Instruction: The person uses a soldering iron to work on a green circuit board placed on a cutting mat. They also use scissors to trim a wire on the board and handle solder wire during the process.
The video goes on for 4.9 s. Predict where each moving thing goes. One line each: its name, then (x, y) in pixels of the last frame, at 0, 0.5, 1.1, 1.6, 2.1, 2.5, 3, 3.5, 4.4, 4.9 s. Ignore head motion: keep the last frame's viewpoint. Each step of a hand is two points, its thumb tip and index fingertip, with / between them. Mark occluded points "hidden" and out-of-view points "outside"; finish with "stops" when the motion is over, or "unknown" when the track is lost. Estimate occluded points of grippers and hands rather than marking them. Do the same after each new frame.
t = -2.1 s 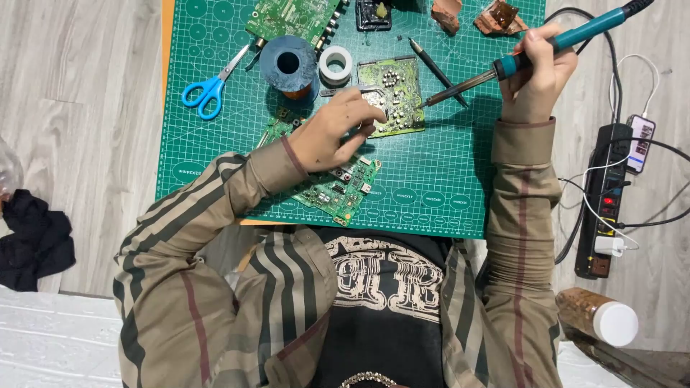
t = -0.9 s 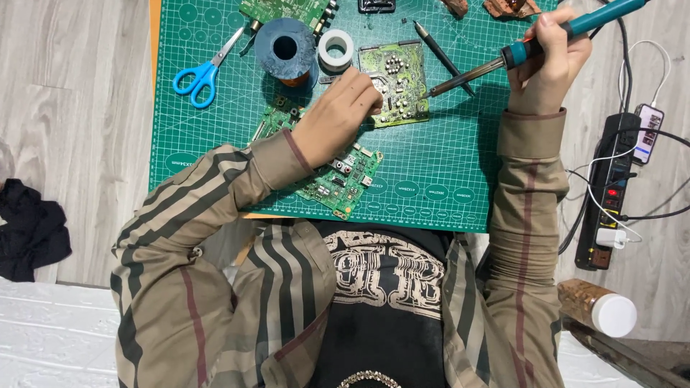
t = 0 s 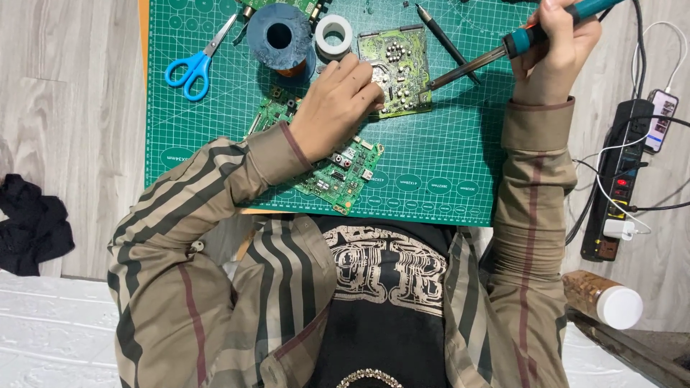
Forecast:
teal soldering iron: (533, 36) (505, 45) (497, 47) stops
right hand: (549, 6)/(546, 18) (510, 14)/(505, 34) (498, 19)/(495, 36) stops

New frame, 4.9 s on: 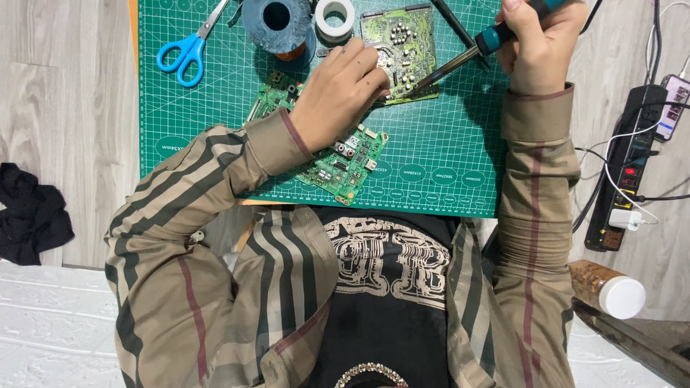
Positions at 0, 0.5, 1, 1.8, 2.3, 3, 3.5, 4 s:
right hand: outside/(511, 15) outside/(514, 11) outside outside/(512, 16) (512, 0)/(517, 10) outside/(523, 5) outside/(527, 3) outside

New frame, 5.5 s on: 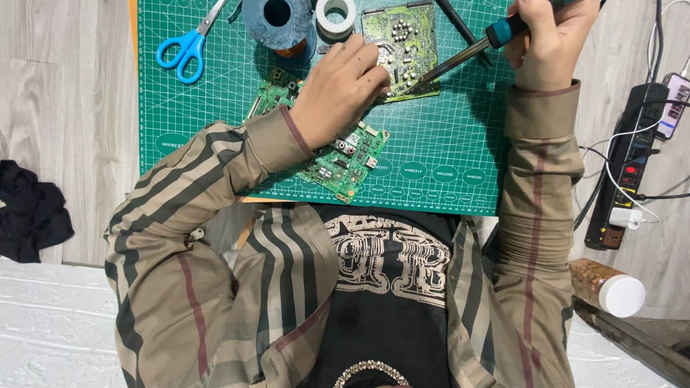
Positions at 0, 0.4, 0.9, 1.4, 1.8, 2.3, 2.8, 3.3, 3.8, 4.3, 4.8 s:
teal soldering iron: (517, 24) (549, 7) (548, 6) (549, 5) (551, 4) outside outside outside stops
left hand: (389, 76)/(375, 79) (390, 77)/(375, 81) (392, 78)/(375, 80) (392, 79)/(377, 81) (388, 73)/(378, 82) (391, 86)/(380, 81) (388, 82)/(378, 84) (390, 79)/(384, 87) (386, 76)/(380, 86) (390, 87)/(377, 85) (381, 98)/(390, 79)
right hand: outside/(534, 0) outside outside outside outside outside outside outside stops

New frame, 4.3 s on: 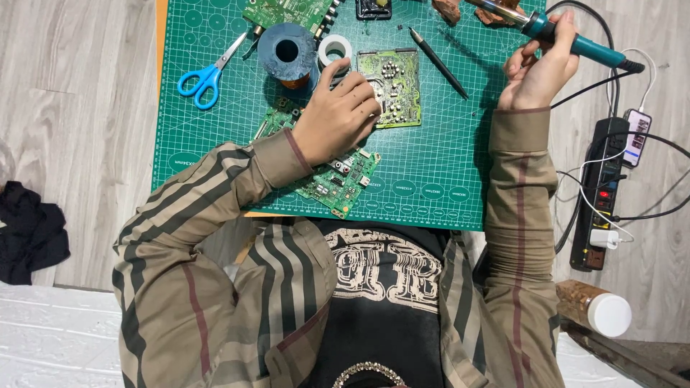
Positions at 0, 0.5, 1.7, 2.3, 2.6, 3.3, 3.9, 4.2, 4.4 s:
teal soldering iron: (556, 34) (554, 34) (513, 37) (492, 34) (478, 30) stops
left hand: (382, 110)/(371, 108) (374, 121)/(382, 104) (383, 131)/(389, 99) (388, 136)/(389, 99) (386, 134)/(388, 99) (364, 125)/(356, 114) (366, 129)/(353, 121) (368, 132)/(355, 123) (371, 131)/(357, 123)
right hand: (571, 19)/(547, 24) (570, 20)/(547, 24) (522, 35)/(510, 35) (501, 44)/(480, 33) (497, 44)/(472, 38) (507, 29)/(483, 50) (437, 59)/(447, 58) (439, 65)/(441, 60) (441, 68)/(442, 61)

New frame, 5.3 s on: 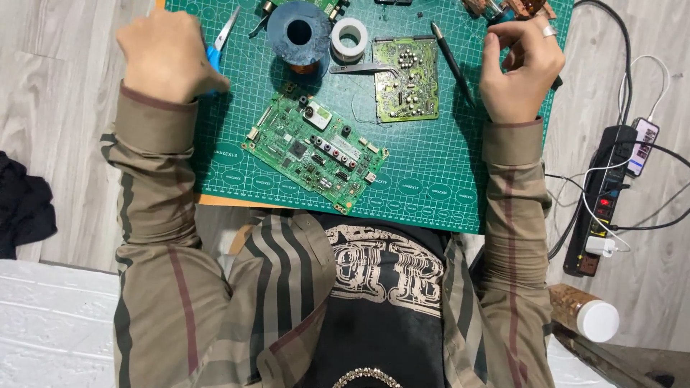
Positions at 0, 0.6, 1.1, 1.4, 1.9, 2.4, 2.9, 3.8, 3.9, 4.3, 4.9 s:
blue-handled scissors: (213, 54) (189, 66) (412, 101) (459, 105) (442, 178) (411, 169) (409, 162) stops
left hand: (229, 80)/(187, 68) (203, 68)/(177, 76) (414, 105)/(413, 103) (462, 110)/(454, 106) (392, 115)/(392, 91) (392, 92)/(381, 95) (391, 92)/(382, 97) stops
right hand: (493, 31)/(491, 38) (507, 25)/(504, 34) (414, 146)/(418, 142) (430, 132)/(444, 125) (443, 196)/(428, 207) (420, 176)/(404, 201) (415, 168)/(398, 195) stops

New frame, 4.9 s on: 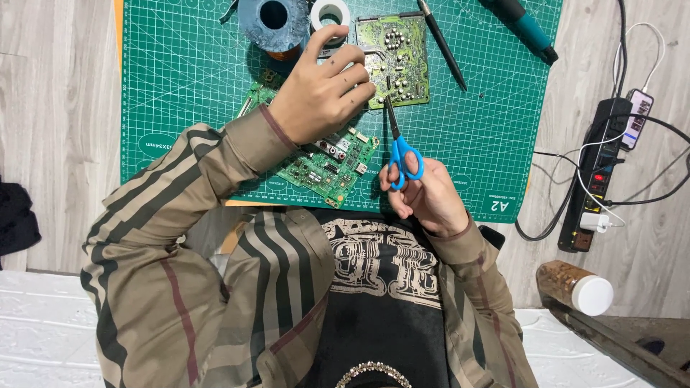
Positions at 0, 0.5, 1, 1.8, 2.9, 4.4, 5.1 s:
blue-handled scissors: (400, 147) (399, 146) (399, 147) (398, 146) (477, 131) (401, 156) (401, 155)
right hand: (409, 155)/(391, 183) (409, 155)/(395, 183) (407, 155)/(394, 185) (408, 155)/(397, 185) (466, 141)/(456, 159) (399, 169)/(417, 185) (399, 168)/(417, 184)

